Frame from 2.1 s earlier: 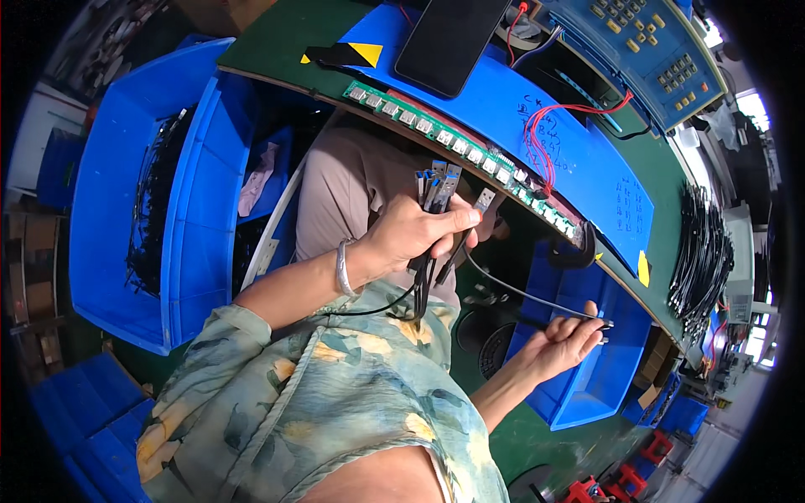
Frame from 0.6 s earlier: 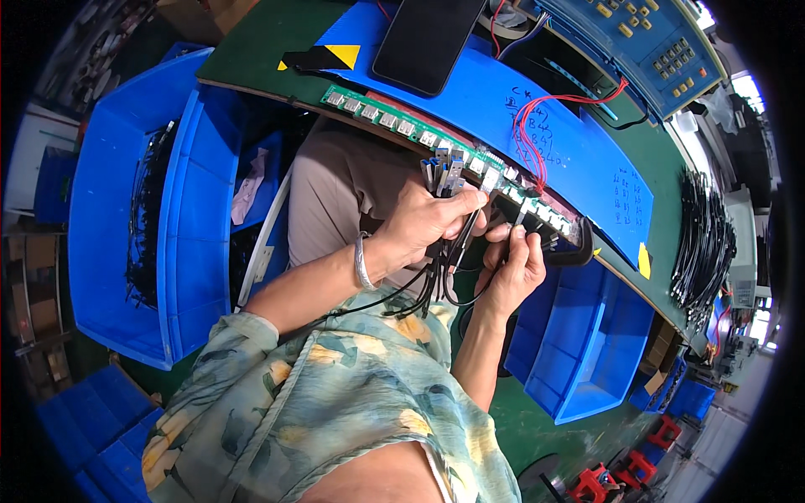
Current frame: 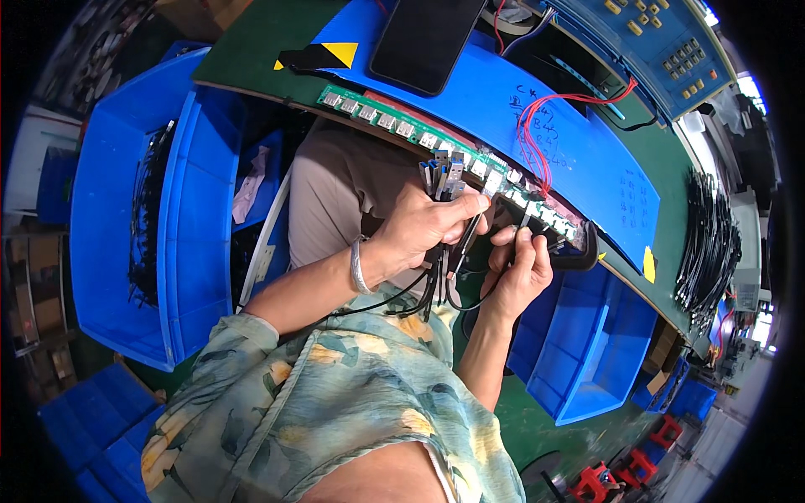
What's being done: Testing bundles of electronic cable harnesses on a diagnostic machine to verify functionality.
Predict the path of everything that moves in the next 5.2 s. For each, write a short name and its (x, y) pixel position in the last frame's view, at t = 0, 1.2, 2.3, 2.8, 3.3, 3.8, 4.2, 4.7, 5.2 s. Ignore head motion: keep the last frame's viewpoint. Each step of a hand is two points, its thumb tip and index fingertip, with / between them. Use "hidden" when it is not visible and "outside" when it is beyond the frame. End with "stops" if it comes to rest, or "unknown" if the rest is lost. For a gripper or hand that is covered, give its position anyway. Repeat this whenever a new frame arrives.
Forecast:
bundle of black cables with blue USB plugs: (444, 226) (448, 254) (460, 276) (394, 292) (412, 193) (235, 177) (255, 218) (287, 223) (374, 248)
bundle of black cables with small silver plugs: (518, 254) (528, 281) (522, 299) (491, 322) (510, 319) (439, 291) (413, 304) (440, 306) (551, 319)
left hand: (484, 199)/(484, 206) (490, 267)/(504, 242) (511, 293)/(508, 296) (472, 316)/(493, 310) (493, 267)/(510, 266) (277, 91)/(304, 88) (251, 131)/(276, 130) (270, 136)/(341, 129) (429, 230)/(429, 231)
right hand: (528, 231)/(513, 241) (517, 271)/(518, 269) (536, 268)/(540, 257) (505, 290)/(495, 289) (455, 287)/(463, 294) (395, 281)/(403, 285) (388, 303)/(391, 305) (444, 273)/(427, 269) (594, 304)/(576, 301)

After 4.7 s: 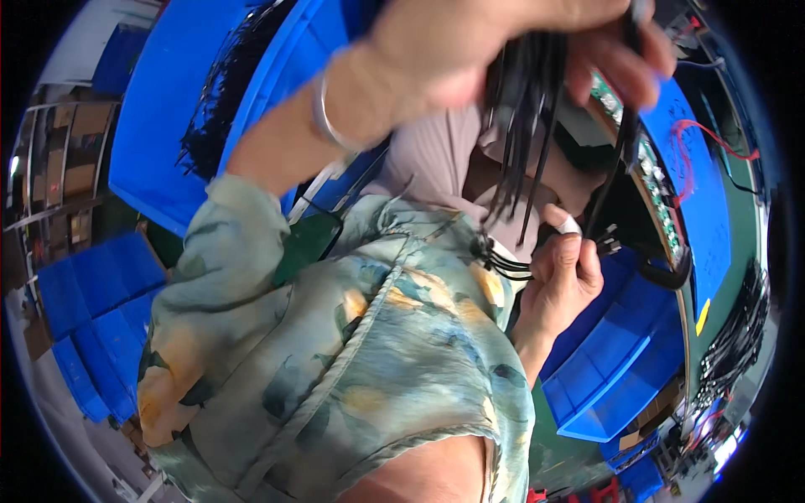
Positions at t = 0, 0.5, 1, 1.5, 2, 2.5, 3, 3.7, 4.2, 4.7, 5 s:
bundle of black cables with blue USB plugs: (526, 88) (524, 175) (569, 188) (574, 181) (579, 181) (578, 178) (567, 186) (574, 222) (587, 211) (556, 226) (557, 198)
bundle of black cables with small silver plugs: (553, 264) (627, 320) (628, 252) (629, 244) (627, 242) (629, 238) (608, 254) (640, 265) (651, 278) (603, 338) (629, 322)
left hand: outside/(632, 39) (585, 181)/(580, 182) (622, 188)/(613, 200) (623, 173)/(620, 182) (629, 169)/(624, 179) (625, 176)/(623, 181) (618, 185)/(615, 194) (614, 242)/(611, 247) (626, 224)/(625, 230) (604, 240)/(596, 255) (608, 201)/(602, 213)
right hand: (571, 232)/(551, 221) (665, 322)/(653, 313) (634, 231)/(621, 227) (636, 226)/(623, 225) (636, 220)/(623, 221) (642, 217)/(631, 220) (610, 240)/(601, 252) (636, 235)/(643, 232) (644, 257)/(642, 252) (645, 339)/(644, 319) (671, 324)/(660, 322)

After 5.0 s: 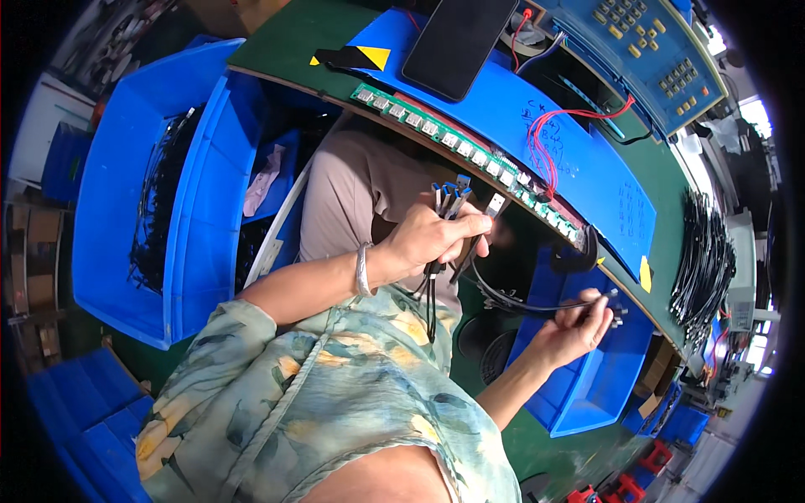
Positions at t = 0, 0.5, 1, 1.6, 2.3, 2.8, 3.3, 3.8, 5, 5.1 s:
bundle of black cables with blue USB plugs: (439, 239) (455, 224) (455, 218) (454, 218) (442, 231) (444, 233) (463, 264) (456, 241) (446, 228) (449, 224)
bundle of black cables with small silver plugs: (560, 317) (536, 279) (530, 256) (531, 250) (517, 321) (543, 331) (531, 272) (546, 276) (531, 277) (529, 275)
left hand: (487, 224)/(486, 236) (499, 201)/(499, 212) (499, 198)/(499, 208) (498, 198)/(499, 207) (484, 231)/(494, 236) (486, 234)/(497, 234) (486, 290)/(480, 293) (497, 235)/(495, 246) (488, 211)/(488, 222) (493, 206)/(494, 216)
right hand: (606, 301)/(592, 304) (545, 253)/(533, 263) (533, 230)/(521, 242) (535, 224)/(523, 233) (515, 316)/(511, 335) (555, 310)/(550, 314) (516, 258)/(514, 253) (529, 257)/(523, 259) (539, 256)/(526, 265) (538, 255)/(525, 264)

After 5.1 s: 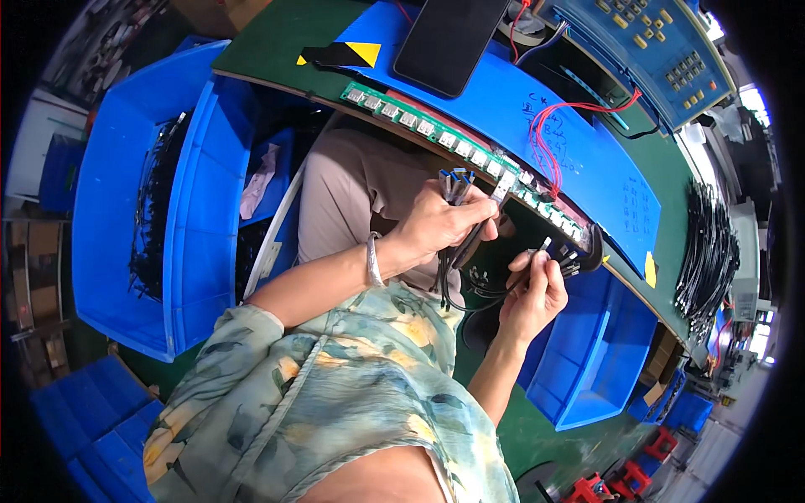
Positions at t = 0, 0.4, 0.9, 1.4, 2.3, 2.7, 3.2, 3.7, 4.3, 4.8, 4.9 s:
bundle of black cables with blue USB plugs: (449, 226) (451, 226) (457, 220) (458, 218) (446, 235) (464, 261) (451, 251) (455, 250) (457, 236) (427, 263) (411, 256)
bundle of black cables with small silver plugs: (532, 277) (532, 270) (530, 257) (532, 253) (520, 303) (533, 277) (537, 265) (539, 263) (525, 296) (541, 332) (544, 337)
left hand: (494, 207)/(495, 218) (495, 205)/(495, 216) (500, 197)/(500, 208) (500, 197)/(499, 208) (492, 227)/(503, 223) (497, 272)/(516, 257) (493, 243)/(502, 249) (502, 255)/(504, 256) (498, 223)/(508, 216) (468, 249)/(479, 257) (448, 244)/(457, 255)
right hand: (541, 256)/(528, 266) (536, 246)/(523, 262) (534, 234)/(522, 245) (533, 227)/(521, 240) (525, 288)/(515, 303) (511, 267)/(518, 269) (522, 245)/(522, 238) (534, 243)/(523, 234) (510, 273)/(511, 272) (563, 321)/(553, 318) (573, 323)/(563, 319)

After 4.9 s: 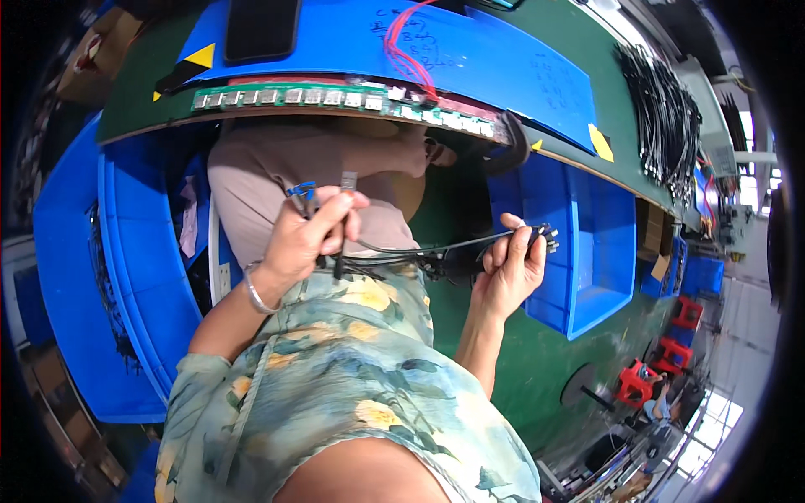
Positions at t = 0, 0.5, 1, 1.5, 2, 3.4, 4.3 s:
bundle of black cables with blue USB plugs: (317, 226) (309, 234) (333, 215) (341, 198) (347, 180) (310, 197) (402, 251)
bundle of black cables with small silver plugs: (503, 255) (503, 225) (467, 185) (447, 165) (441, 165) (452, 226) (462, 219)
left hand: (348, 198)/(366, 206) (343, 212)/(354, 226) (365, 189)/(378, 204) (374, 164)/(388, 181) (380, 144)/(393, 159) (338, 172)/(330, 139) (420, 264)/(420, 255)
right hand: (530, 230)/(517, 230) (516, 197)/(502, 201) (449, 163)/(443, 173) (445, 146)/(432, 158) (447, 137)/(422, 148) (456, 199)/(448, 215) (460, 225)/(472, 197)

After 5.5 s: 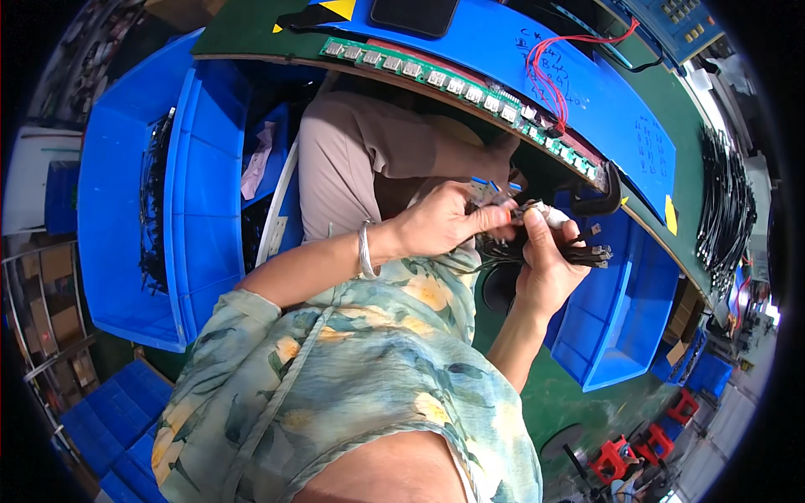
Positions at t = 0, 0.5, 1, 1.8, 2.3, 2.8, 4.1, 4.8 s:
bundle of black cables with blue USB plugs: (475, 211) (485, 225) (470, 181) (391, 222) (440, 190) (449, 181) (464, 159) (461, 166)
bundle of black cables with small silver plugs: (553, 254) (555, 248) (519, 279) (562, 290) (550, 223) (549, 204) (559, 199) (534, 193)
left hand: (507, 217)/(509, 221) (507, 230)/(507, 213) (512, 172)/(521, 175) (435, 217)/(439, 241) (486, 172)/(489, 197) (494, 161)/(495, 187) (508, 137)/(510, 158) (504, 149)/(503, 172)
right hand: (535, 214)/(547, 214) (520, 209)/(540, 205) (517, 244)/(499, 255) (586, 262)/(571, 264) (541, 183)/(536, 193) (545, 164)/(541, 172) (549, 160)/(543, 171) (535, 162)/(514, 167)

